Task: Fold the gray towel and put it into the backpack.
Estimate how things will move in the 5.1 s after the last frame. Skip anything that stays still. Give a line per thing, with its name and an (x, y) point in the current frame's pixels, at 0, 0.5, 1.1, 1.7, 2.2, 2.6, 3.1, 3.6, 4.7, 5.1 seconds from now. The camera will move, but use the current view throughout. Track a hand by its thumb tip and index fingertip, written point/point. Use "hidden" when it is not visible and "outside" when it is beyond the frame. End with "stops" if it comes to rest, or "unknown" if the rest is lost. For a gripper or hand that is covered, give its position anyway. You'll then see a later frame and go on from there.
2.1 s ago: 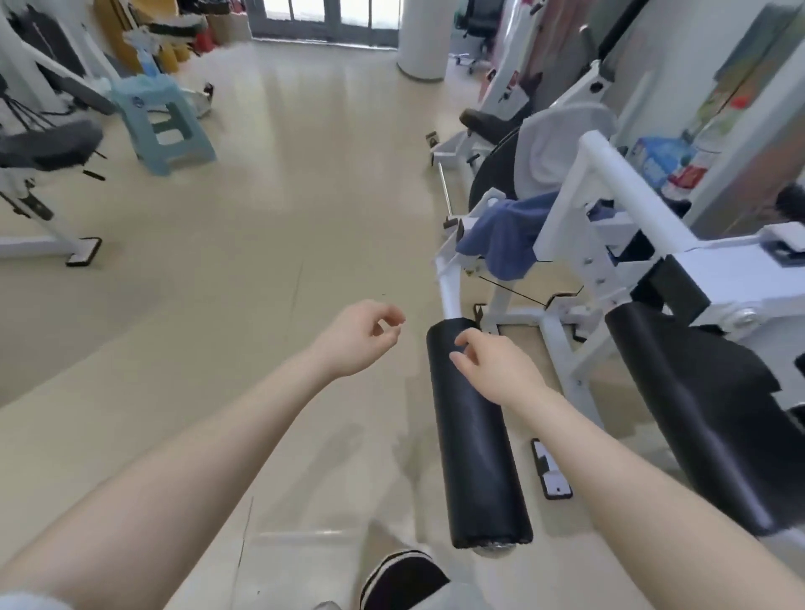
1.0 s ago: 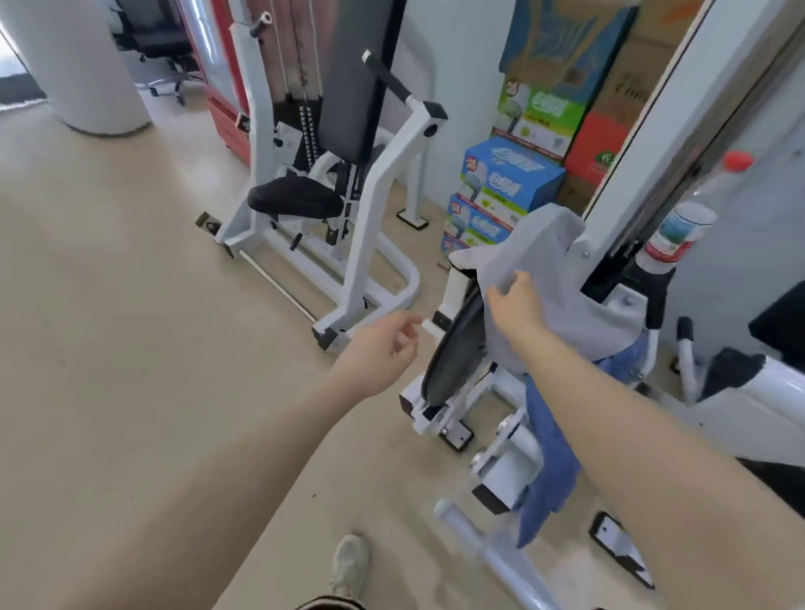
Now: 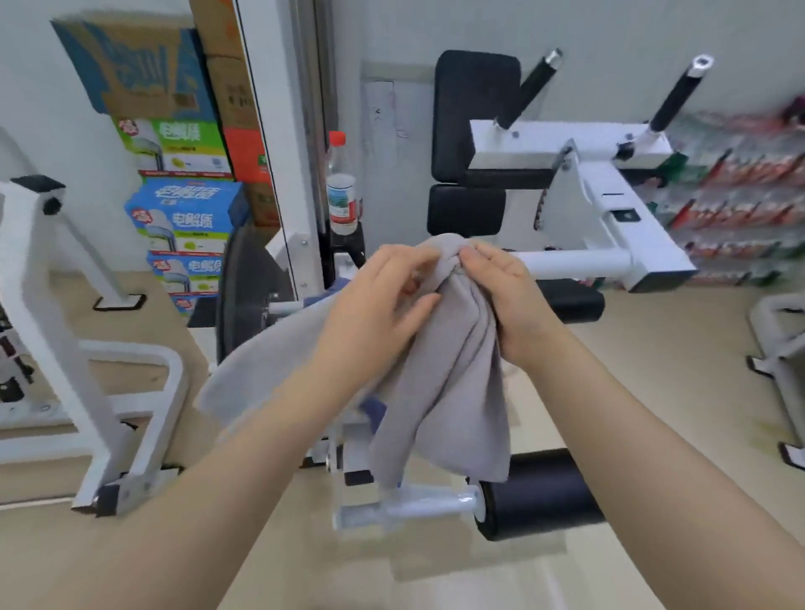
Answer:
gray towel: (434, 358) outside outside outside outside outside (802, 164) (753, 128) (709, 129) (725, 126)
left hand: (433, 291)/(436, 252) outside outside outside outside outside outside (763, 93)/(754, 101) (771, 111)/(765, 117) (769, 139)/(766, 132)
right hand: (453, 246)/(435, 256) outside outside outside outside outside outside outside/(802, 86) (763, 123)/(753, 121) (761, 118)/(757, 120)

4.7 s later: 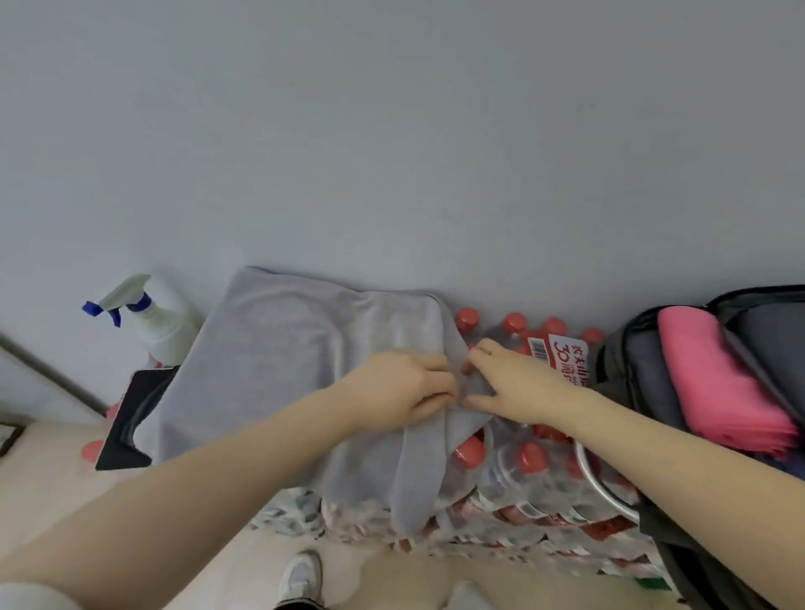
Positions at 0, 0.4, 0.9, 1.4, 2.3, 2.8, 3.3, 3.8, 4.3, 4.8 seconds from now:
gray towel: (314, 358) (340, 386) (419, 389) (408, 395) (286, 398) (262, 378) (228, 365) (342, 396) (436, 386) (443, 415)
left hand: (448, 393)/(440, 397) (463, 467)/(440, 450) (573, 378)/(553, 406) (529, 408)/(539, 381) (176, 381)/(190, 391) (112, 324)/(117, 343) (19, 317)/(16, 326) (205, 319)/(187, 333) (541, 452)/(542, 466) (479, 326)/(489, 327)
right hand: (458, 399)/(460, 366) (457, 379)/(460, 372) (568, 267)/(571, 277) (485, 319)/(474, 301) (183, 302)/(181, 308) (183, 280)/(183, 285) (162, 179)/(161, 191) (319, 209)/(286, 210) (523, 302)/(519, 296) (518, 340)/(520, 350)

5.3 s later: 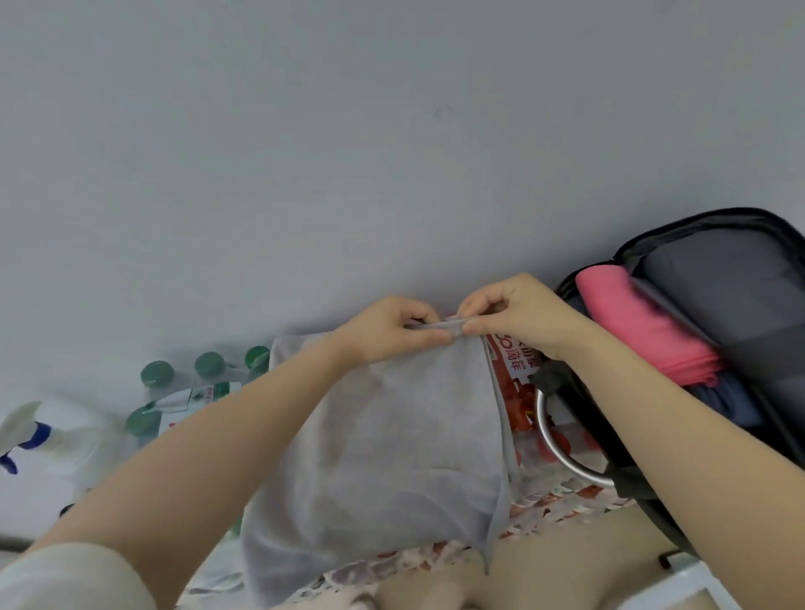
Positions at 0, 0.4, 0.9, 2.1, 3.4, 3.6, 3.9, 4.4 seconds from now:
gray towel: (390, 453) (380, 447) (370, 445) outside (292, 456) (296, 450) (293, 456) (288, 478)
left hand: (448, 334)/(442, 340) (439, 323)/(433, 326) (378, 351)/(364, 348) outside (268, 392)/(268, 353) (236, 429)/(232, 373) (178, 481)/(147, 445) (139, 600)/(149, 579)
right hand: (459, 332)/(459, 324) (457, 322)/(463, 323) (454, 310)/(460, 303) (531, 490)/(580, 512) (291, 386)/(298, 345) (331, 396)/(341, 347) (397, 408)/(405, 372) (428, 516)/(435, 500)

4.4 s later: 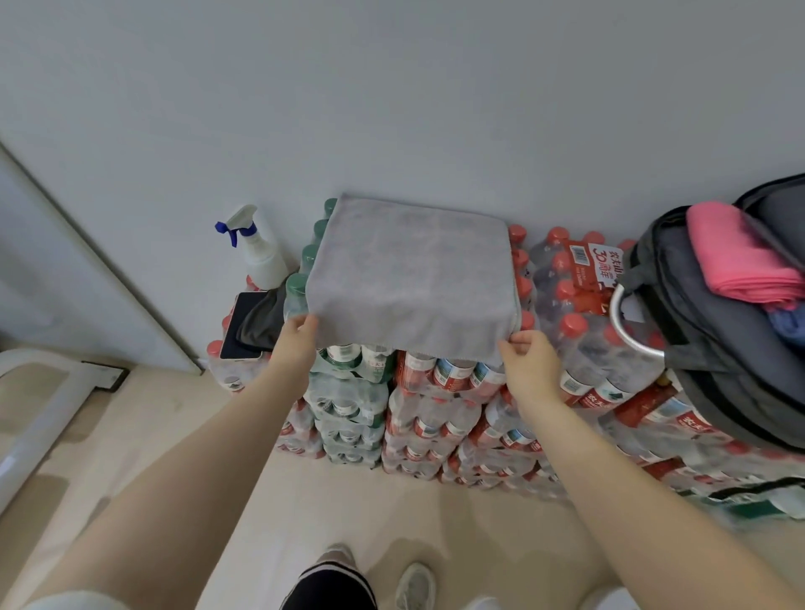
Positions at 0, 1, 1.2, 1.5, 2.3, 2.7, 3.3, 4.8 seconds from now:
gray towel: (415, 277) (413, 294) (411, 317) (403, 314) (430, 281) (437, 276) (436, 280) (422, 278)
left hand: (314, 311)/(312, 314) (316, 327)/(319, 336) (303, 337)/(291, 342) (274, 371)/(304, 337) (353, 223)/(342, 234) (355, 207)/(346, 219) (415, 258)/(390, 219) (462, 285)/(452, 236)
right hand: (503, 335)/(509, 335) (504, 353)/(509, 342) (519, 368)/(529, 365) (546, 369)/(541, 364) (505, 258)/(513, 272) (513, 244)/(519, 259) (487, 242)/(489, 243) (501, 285)/(528, 291)

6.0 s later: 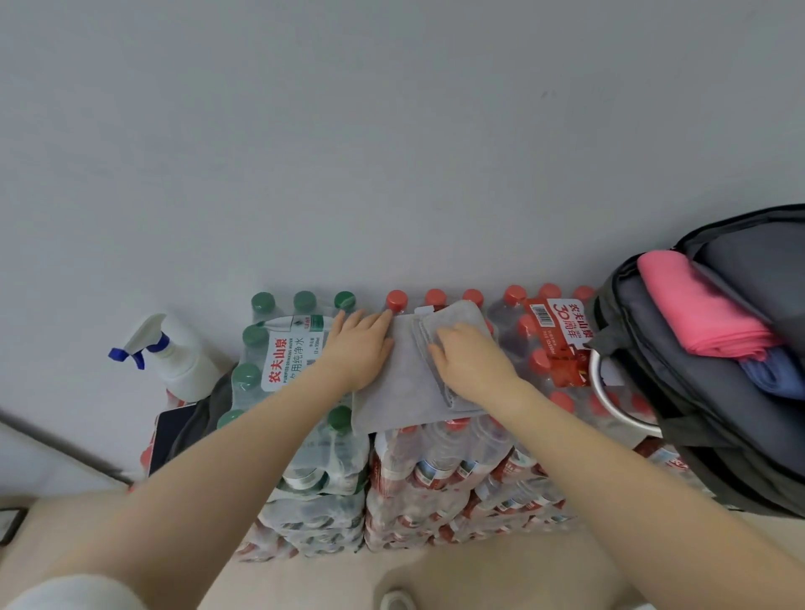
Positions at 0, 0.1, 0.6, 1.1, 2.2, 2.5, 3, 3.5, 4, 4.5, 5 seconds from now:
gray towel: (418, 371) (412, 370) (404, 365) (462, 360) (465, 363) (508, 422) (553, 467) (767, 407) outside outside outside
dark gray backpack: (717, 352) (717, 352) (717, 352) (717, 352) (717, 352) (717, 352) (717, 352) outside outside outside outside
left hand: (392, 333)/(387, 304) (400, 333)/(386, 311) (385, 361)/(379, 358) (472, 324)/(470, 330) (449, 433)/(475, 357) (498, 420)/(513, 373) (600, 408)/(614, 350) (762, 347)/(794, 311) outside (804, 436)/outside outside
right hand: (431, 337)/(439, 343) (424, 346)/(431, 324) (427, 341)/(434, 308) (481, 348)/(483, 340) (486, 363)/(511, 343) (521, 380)/(498, 383) (600, 417)/(603, 379) (797, 426)/outside outside outside outside

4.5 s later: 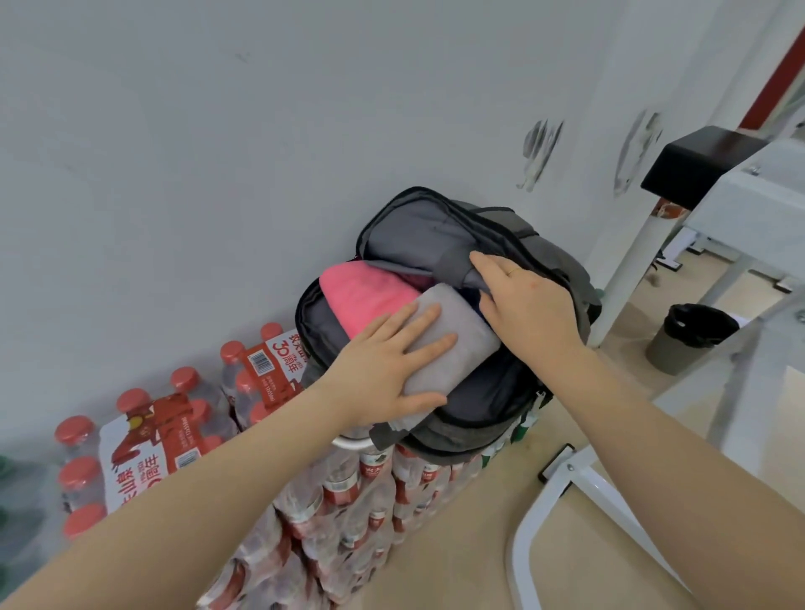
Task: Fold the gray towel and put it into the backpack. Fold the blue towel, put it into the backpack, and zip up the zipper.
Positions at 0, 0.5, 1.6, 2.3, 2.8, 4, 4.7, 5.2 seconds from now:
gray towel: (443, 346) (463, 351) (430, 353) hidden hidden hidden hidden hidden
left hand: (442, 389)/(446, 337) (468, 348)/(458, 317) (270, 447)/(269, 406) unknown
right hand: (489, 296)/(478, 261) (484, 307)/(480, 263) (310, 431)/(311, 391) unknown

